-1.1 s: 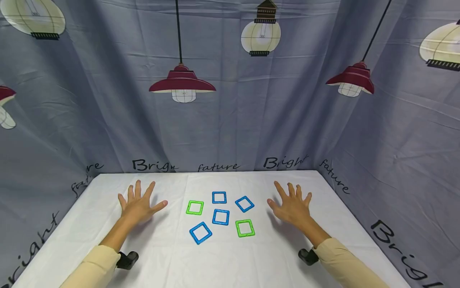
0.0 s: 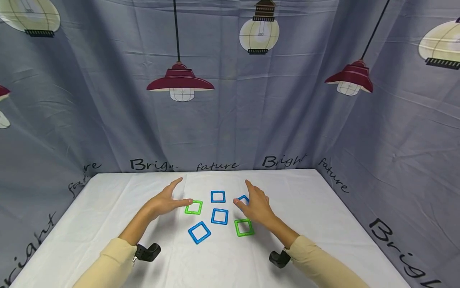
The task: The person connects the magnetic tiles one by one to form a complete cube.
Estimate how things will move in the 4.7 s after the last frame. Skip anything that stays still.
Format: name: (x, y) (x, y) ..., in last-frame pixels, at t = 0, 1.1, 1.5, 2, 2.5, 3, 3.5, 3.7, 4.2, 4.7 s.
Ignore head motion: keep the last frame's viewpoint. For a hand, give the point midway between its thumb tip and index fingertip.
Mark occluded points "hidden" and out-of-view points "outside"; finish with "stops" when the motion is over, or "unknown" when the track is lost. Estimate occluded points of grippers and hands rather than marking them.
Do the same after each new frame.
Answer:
green square magnetic tile: (193, 207) (193, 207) (194, 207) (194, 207) (193, 209) (192, 218) (190, 225) stops
left hand: (193, 190) (195, 202) (198, 206) (198, 207) (198, 209) (196, 219) (194, 225) (194, 226) (195, 226) (194, 214)
right hand: (246, 190) (210, 225) (207, 229) (204, 232) (205, 233) (209, 233) stops

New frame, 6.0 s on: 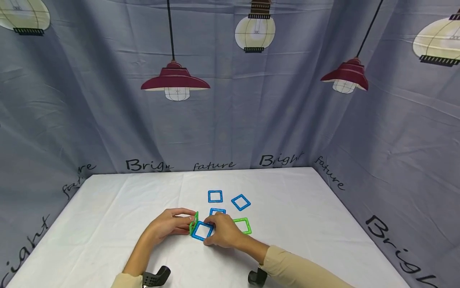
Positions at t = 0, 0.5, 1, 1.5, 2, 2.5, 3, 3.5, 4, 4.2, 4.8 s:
right hand: (209, 233) (208, 234) (209, 234) (210, 232) (221, 210) (224, 214) (222, 215) (219, 216) (218, 216) (219, 215) (220, 210)

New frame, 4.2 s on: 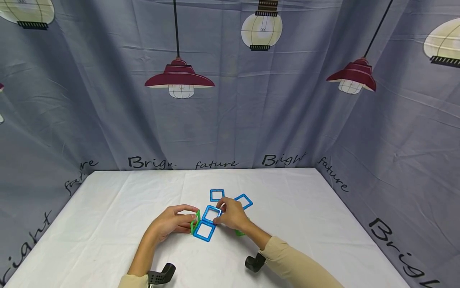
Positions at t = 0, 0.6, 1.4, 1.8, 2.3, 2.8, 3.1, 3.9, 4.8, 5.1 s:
right hand: (221, 215) (222, 210) (218, 215) (218, 215) (218, 207) (218, 207) (220, 207) (227, 191) (226, 196) (226, 197)

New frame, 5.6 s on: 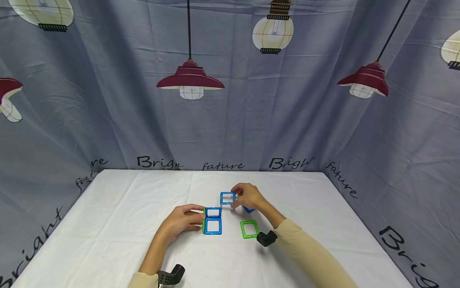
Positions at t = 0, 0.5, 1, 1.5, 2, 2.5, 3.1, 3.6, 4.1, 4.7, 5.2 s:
green square magnetic tile: (203, 221) (203, 221) (203, 221) (203, 220) (203, 220) (203, 221) (203, 221) (204, 221) (209, 226) (219, 225) (218, 225)
blue square magnetic tile: (228, 198) (233, 212) (232, 224) (230, 225) (226, 222) (223, 221) (222, 221) (223, 220) (222, 213) (218, 208) (218, 208)
right hand: (237, 199) (242, 213) (241, 226) (239, 226) (232, 220) (225, 218) (225, 218) (228, 219) (231, 213) (230, 204) (228, 210)

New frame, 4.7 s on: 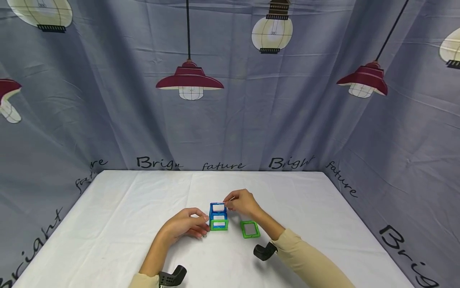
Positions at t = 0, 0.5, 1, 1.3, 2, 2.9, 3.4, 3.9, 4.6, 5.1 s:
green square magnetic tile: (250, 230) (250, 230) (250, 230) (250, 230) (250, 230) (250, 228) (249, 228) (245, 227) (244, 227) (236, 219)
left hand: (213, 219) (218, 208) stops
right hand: (230, 204) (228, 210) (227, 211) (228, 212) (228, 211) (256, 226) (258, 230) (249, 225) (253, 229) (246, 222)

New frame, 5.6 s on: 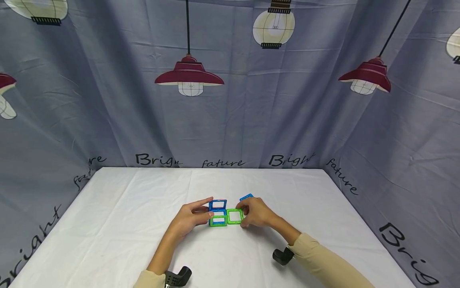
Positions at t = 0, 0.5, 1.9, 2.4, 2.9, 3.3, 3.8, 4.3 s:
right hand: (244, 219) (244, 217) (239, 210) (235, 209) stops

